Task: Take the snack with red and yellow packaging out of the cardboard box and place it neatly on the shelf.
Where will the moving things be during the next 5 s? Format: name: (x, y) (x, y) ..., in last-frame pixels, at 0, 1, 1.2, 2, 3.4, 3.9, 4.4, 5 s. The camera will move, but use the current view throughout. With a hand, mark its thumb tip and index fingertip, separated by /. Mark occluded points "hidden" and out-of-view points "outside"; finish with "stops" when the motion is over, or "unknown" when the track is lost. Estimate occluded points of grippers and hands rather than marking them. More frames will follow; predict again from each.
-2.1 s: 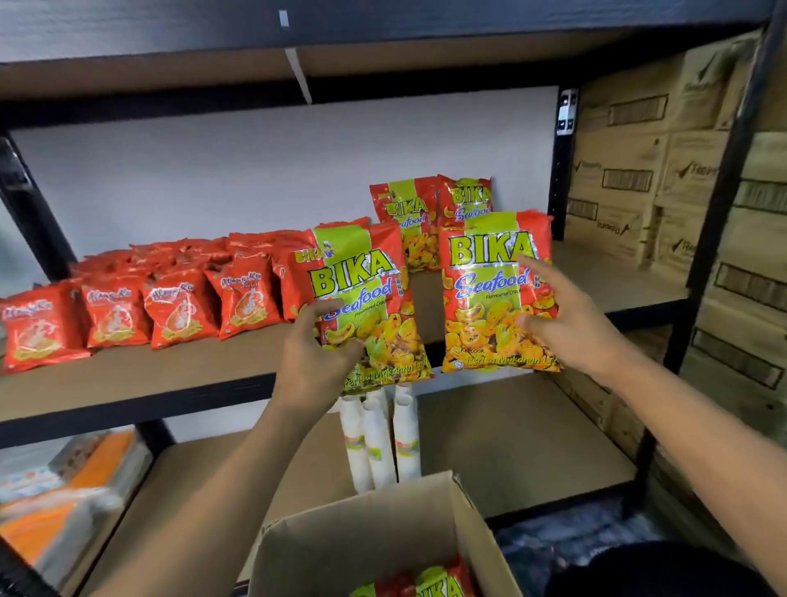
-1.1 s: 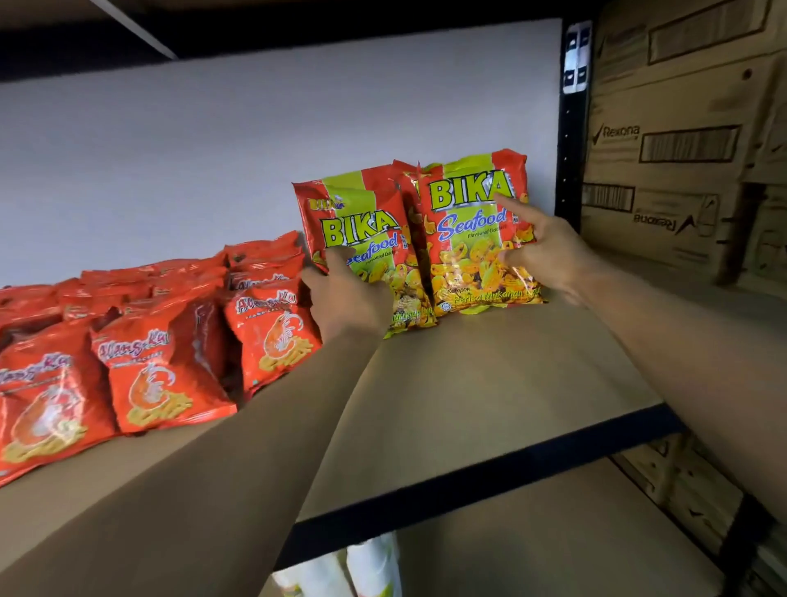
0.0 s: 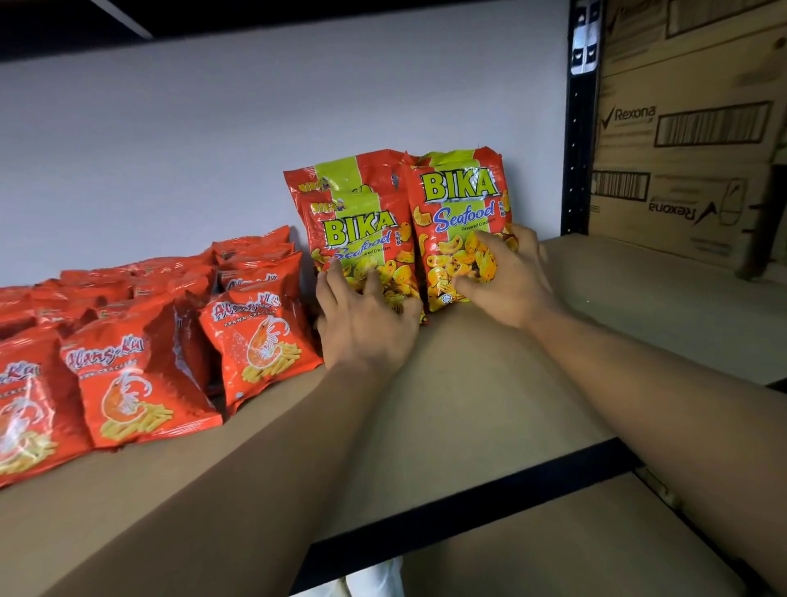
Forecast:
red and yellow BIKA snack bag: (366, 255) (366, 252) (360, 248) (340, 197) stops
left hand: (404, 296)/(373, 269) (417, 297)/(372, 279) (415, 287)/(376, 270) outside outside outside outside outside
right hand: (458, 273)/(482, 228) (456, 272)/(478, 250) (460, 286)/(475, 260) outside outside outside outside outside/(514, 577)

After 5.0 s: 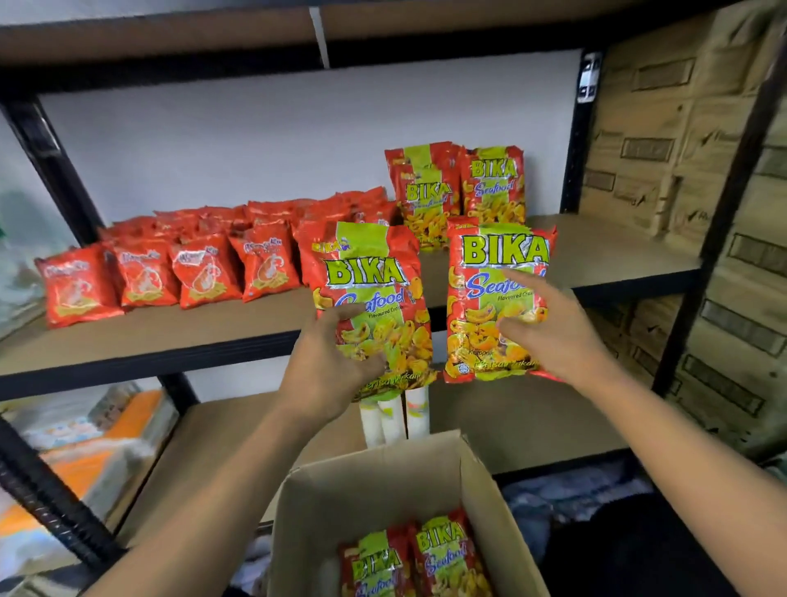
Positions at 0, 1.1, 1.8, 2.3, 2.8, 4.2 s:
red and yellow BIKA snack bag: (369, 310) (447, 210) (441, 212) (440, 213) (441, 211) hidden
red and yellow BIKA snack bag: (497, 300) (508, 198) (500, 204) (499, 205) (499, 199) hidden
red and yellow BIKA snack bag: (378, 569) hidden hidden hidden hidden (379, 596)
left hand: (386, 355)/(364, 306) (446, 235)/(432, 204) (441, 236)/(439, 215) (434, 233)/(436, 210) (446, 230)/(436, 218) (379, 580)/(365, 582)
right hand: (494, 323)/(500, 266) (508, 216)/(505, 181) (490, 226)/(511, 196) (492, 223)/(510, 193) (492, 222)/(504, 198) (446, 560)/(452, 552)

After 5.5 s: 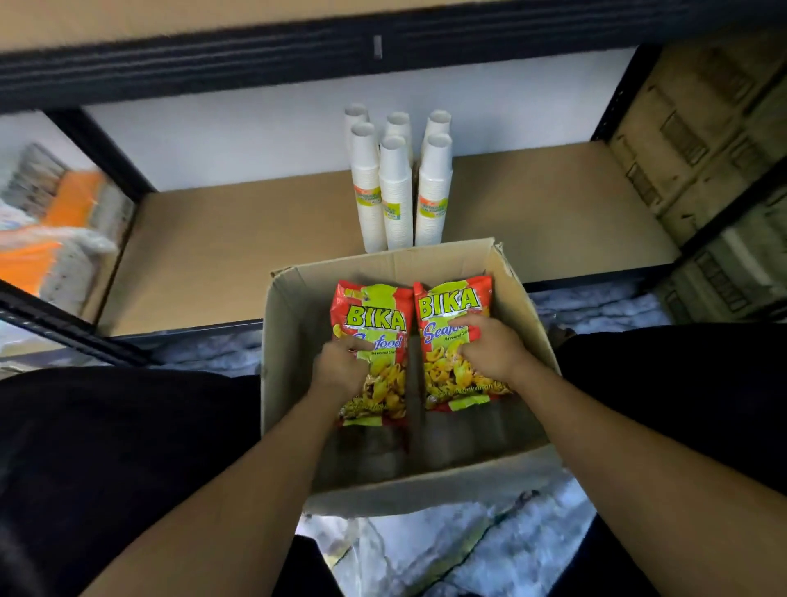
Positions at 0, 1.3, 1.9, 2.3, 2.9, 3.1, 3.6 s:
red and yellow BIKA snack bag: (371, 352) outside outside outside outside outside outside
red and yellow BIKA snack bag: (459, 342) outside outside outside outside outside outside
left hand: (356, 367)/(373, 348) outside outside outside outside outside outside
right hand: (461, 354)/(443, 327) outside outside outside outside outside outside

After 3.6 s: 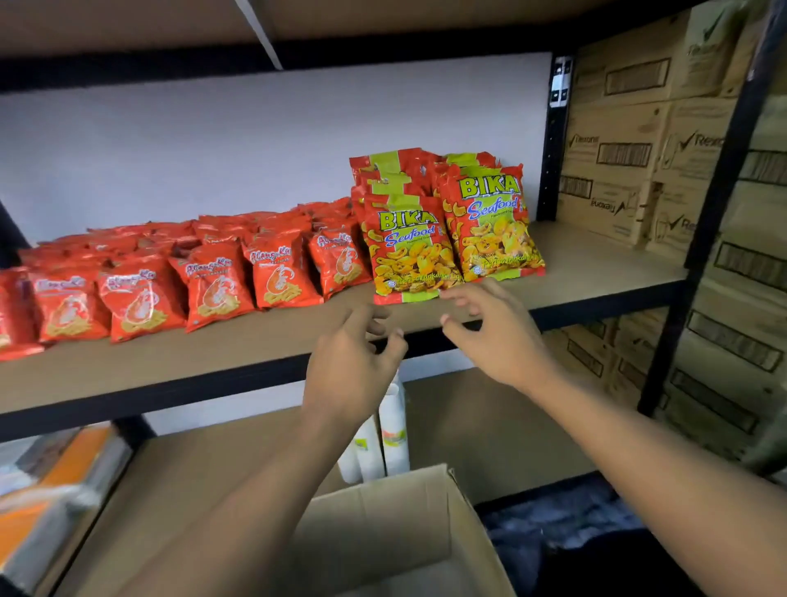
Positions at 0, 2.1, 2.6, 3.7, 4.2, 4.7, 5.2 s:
open cardboard box: (393, 548) (597, 579) (588, 549) (588, 549) (588, 549) hidden hidden
left hand: (399, 331)/(390, 318) (514, 555)/(506, 531) (456, 441)/(453, 421) (390, 266)/(385, 251) (388, 276)/(393, 259) (384, 265)/(386, 252) (397, 192)/(394, 178)
right hand: (445, 318)/(440, 296) (715, 565)/(723, 539) (518, 411)/(525, 378) (407, 251)/(416, 233) (401, 259)/(410, 239) (397, 269)/(403, 238) (377, 266)/(398, 219)

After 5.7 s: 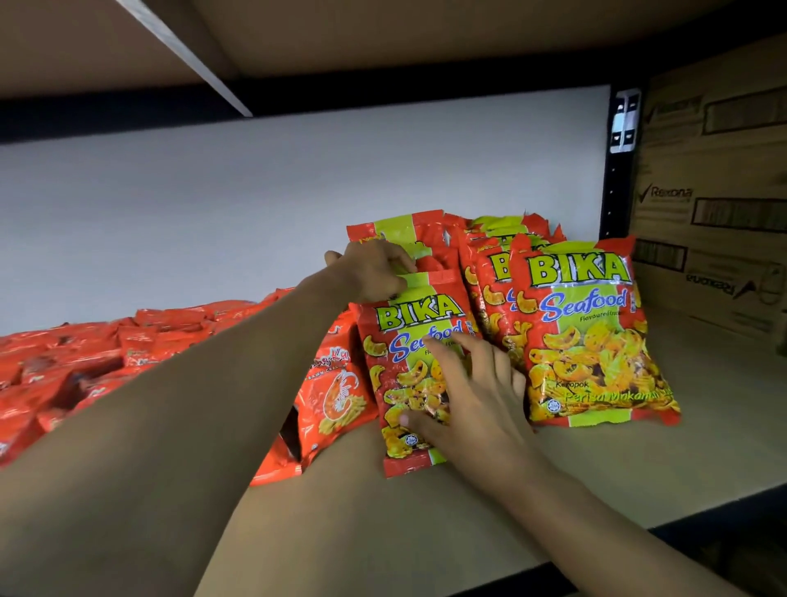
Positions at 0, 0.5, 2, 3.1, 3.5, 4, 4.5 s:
red and yellow BIKA snack bag: (412, 267) (420, 252) (413, 243) (408, 261) stops
red and yellow BIKA snack bag: (421, 367) (424, 349) (420, 335) (426, 341) (428, 340) (431, 341) (437, 343)
red and yellow BIKA snack bag: (588, 332) (588, 332) (588, 332) (548, 318) (549, 320) (555, 323) (563, 321)
left hand: (401, 283)/(414, 267) (420, 258)/(420, 247) (408, 209)/(418, 213) (508, 341)/(483, 292) (502, 346)/(483, 299) (472, 347)/(443, 301) (245, 409)/(236, 373)
right hand: (397, 411)/(429, 341) (400, 397)/(434, 322) (402, 365)/(426, 306) (540, 366)/(579, 284) (530, 365)/(562, 290) (528, 342)/(549, 275) (347, 398)/(346, 364)

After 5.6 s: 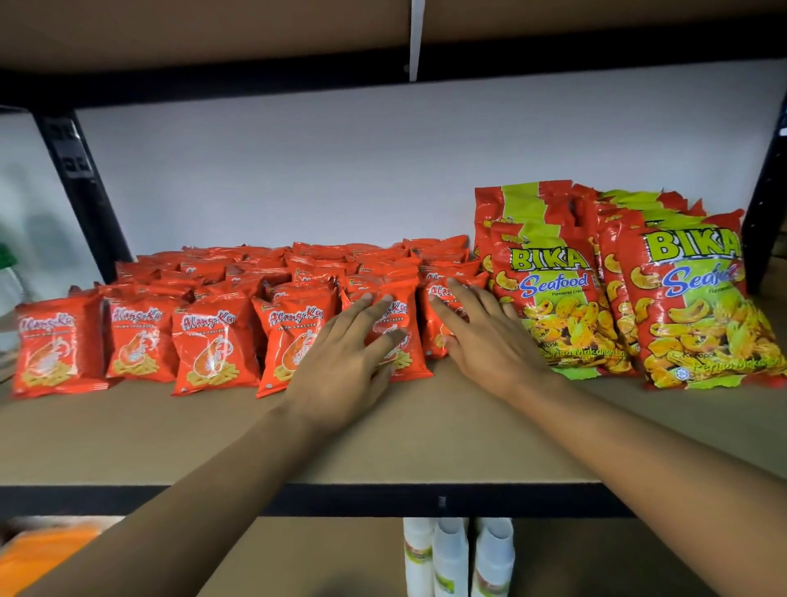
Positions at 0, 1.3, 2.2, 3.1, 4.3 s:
left hand: (389, 365)/(397, 333) (300, 377)/(306, 353) (290, 362)/(292, 335) (205, 380)/(211, 344) (115, 388)/(117, 349)
right hand: (449, 338)/(436, 296) (376, 364)/(353, 317) (357, 368)/(359, 320) (289, 370)/(273, 321) (198, 383)/(186, 334)

